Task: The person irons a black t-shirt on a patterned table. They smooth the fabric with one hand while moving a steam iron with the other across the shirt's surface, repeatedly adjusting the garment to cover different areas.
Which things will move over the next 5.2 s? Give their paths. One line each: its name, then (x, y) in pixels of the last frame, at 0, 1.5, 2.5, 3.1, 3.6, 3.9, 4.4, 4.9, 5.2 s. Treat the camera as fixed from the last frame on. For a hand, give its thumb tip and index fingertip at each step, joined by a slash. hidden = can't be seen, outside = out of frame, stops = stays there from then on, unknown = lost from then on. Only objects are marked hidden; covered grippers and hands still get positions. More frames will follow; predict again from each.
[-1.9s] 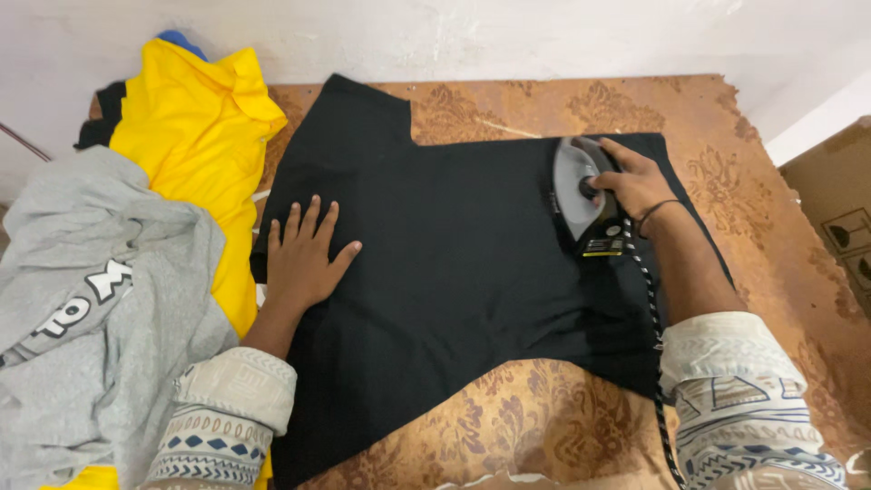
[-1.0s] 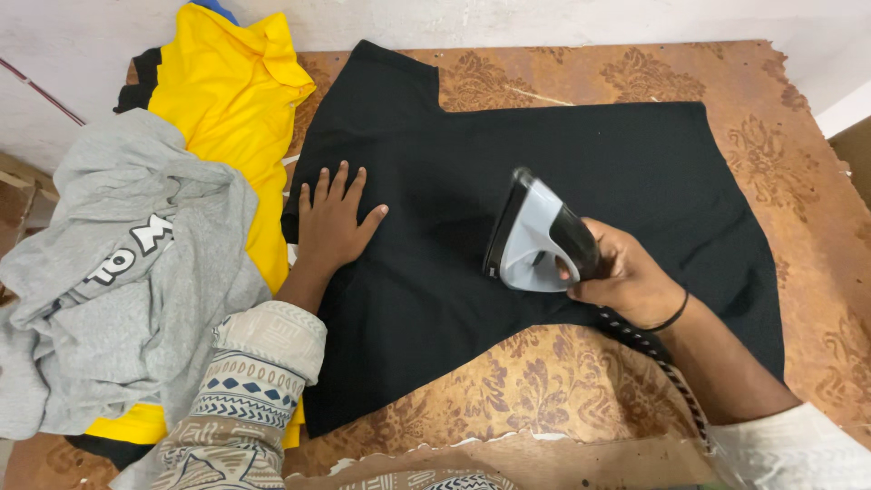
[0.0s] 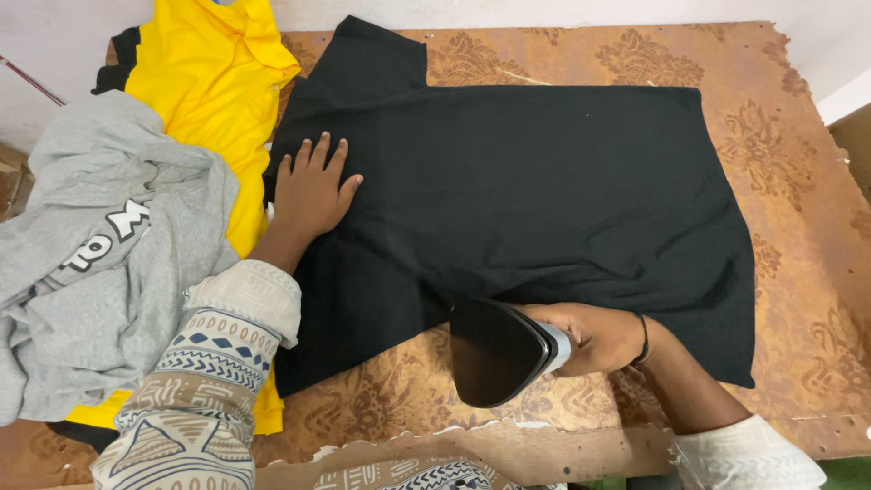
black t-shirt: (497, 201) (502, 129) (499, 143) (501, 153) (506, 139) (505, 153) (493, 207) (496, 188) (498, 183)
left hand: (358, 180)/(342, 141) (393, 105)/(359, 61) (326, 161)/(322, 142) (348, 237)/(341, 224) (312, 146)/(307, 144) (277, 206)/(273, 211) (344, 204)/(347, 187) (367, 120)/(343, 87) (378, 118)/(351, 81)
right hand: (550, 384)/(492, 327) (575, 112)/(587, 108) (671, 178)/(685, 174) (635, 241)/(650, 215) (749, 181)/(745, 173) (783, 237)/(776, 234) (685, 234)/(687, 217) (603, 139)/(632, 108) (602, 133)/(629, 104)

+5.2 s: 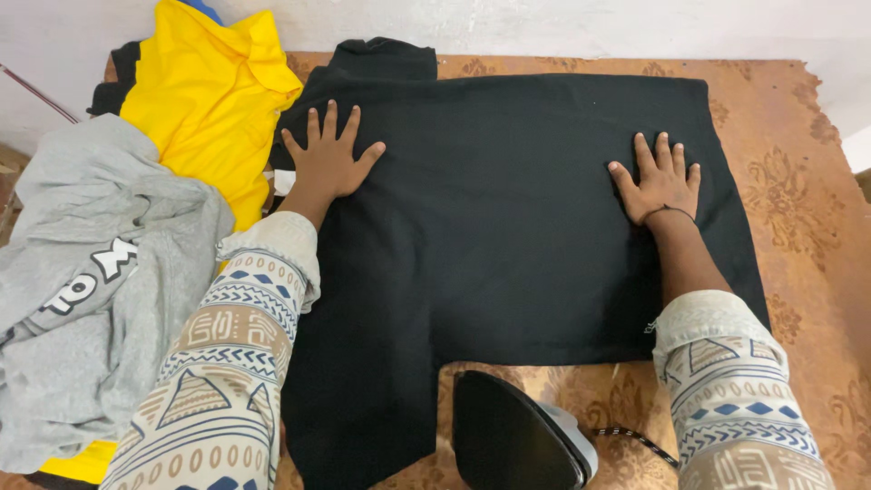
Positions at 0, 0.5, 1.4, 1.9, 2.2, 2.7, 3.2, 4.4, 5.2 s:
black and grey steam iron: (520, 433) (520, 433) (520, 433) (578, 353) (590, 282) (585, 255) (658, 272) (495, 234) (626, 253)
left hand: (381, 147)/(353, 108) (412, 181)/(395, 133) (338, 211)/(317, 159) (419, 342)/(410, 275) (425, 379)/(421, 308) (364, 218)/(338, 174) stops
right hand: (613, 164)/(642, 133) (653, 170)/(672, 138) (611, 431)/(567, 358) (633, 393)/(620, 361) (619, 277)/(599, 246) (607, 232)/(615, 202) (689, 244)/(690, 219) (502, 211)/(501, 171) (648, 230)/(651, 199)

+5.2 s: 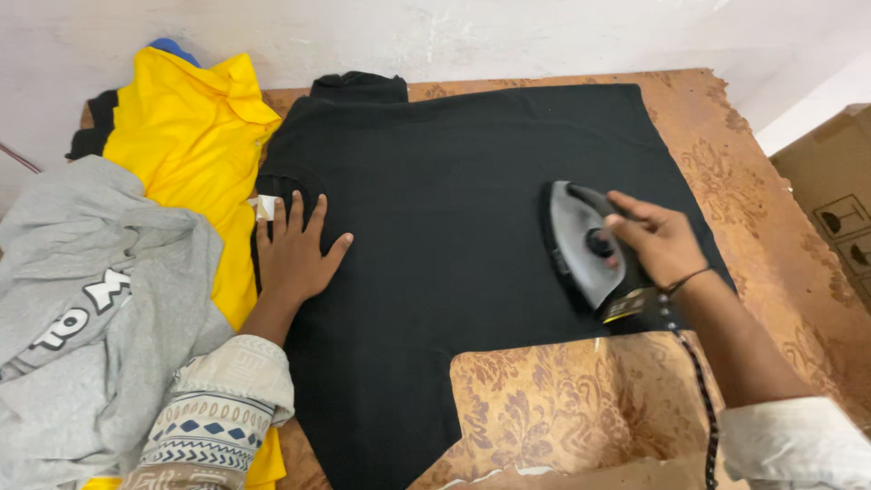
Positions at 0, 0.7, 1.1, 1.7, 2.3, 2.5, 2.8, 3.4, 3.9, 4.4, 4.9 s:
black and grey steam iron: (597, 249) (712, 270) (582, 308) (710, 292) (463, 308) (463, 308) (473, 314) (377, 303) (355, 305) (343, 313) (348, 317)
left hand: (349, 238)/(321, 197) (350, 237)/(319, 196) (345, 235)/(310, 194) (347, 233)/(312, 194) (342, 245)/(316, 206) (387, 279)/(395, 237) (489, 307)/(520, 290) (384, 297)/(408, 280) (354, 304)/(379, 284) (348, 312)/(370, 288) (352, 312)/(374, 290)
right hand: (615, 227)/(614, 200) (730, 237)/(733, 218) (600, 297)/(598, 260) (732, 266)/(729, 247) (495, 244)/(490, 217) (534, 221)/(540, 194) (540, 223)/(545, 193) (544, 223)/(551, 194) (550, 222)/(554, 193) (553, 221)/(557, 192) (641, 211)/(666, 187)

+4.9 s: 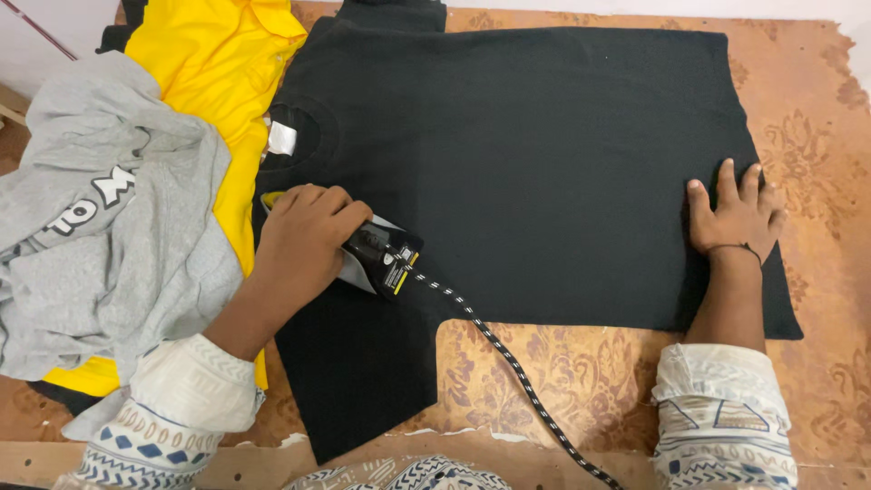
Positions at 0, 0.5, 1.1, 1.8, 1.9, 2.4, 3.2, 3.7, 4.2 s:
black and grey steam iron: (344, 242) (401, 302) (362, 265) (358, 274) (351, 276) (380, 249) (392, 290) (359, 317) (349, 325)
left hand: (346, 236)/(370, 217) (411, 292)/(437, 275) (360, 260)/(390, 224) (287, 270)/(311, 211) (283, 232)/(310, 193) (363, 140)/(361, 99) (366, 117)/(367, 73) (363, 115)/(364, 72) (358, 119)/(357, 76)
right hand: (693, 186)/(732, 162) (697, 187)/(738, 163) (716, 189)/(723, 183) (413, 286)/(396, 237) (382, 296)/(373, 236) (388, 256)/(366, 198) (393, 308)/(362, 247) (360, 336)/(327, 280) (351, 351)/(313, 294)

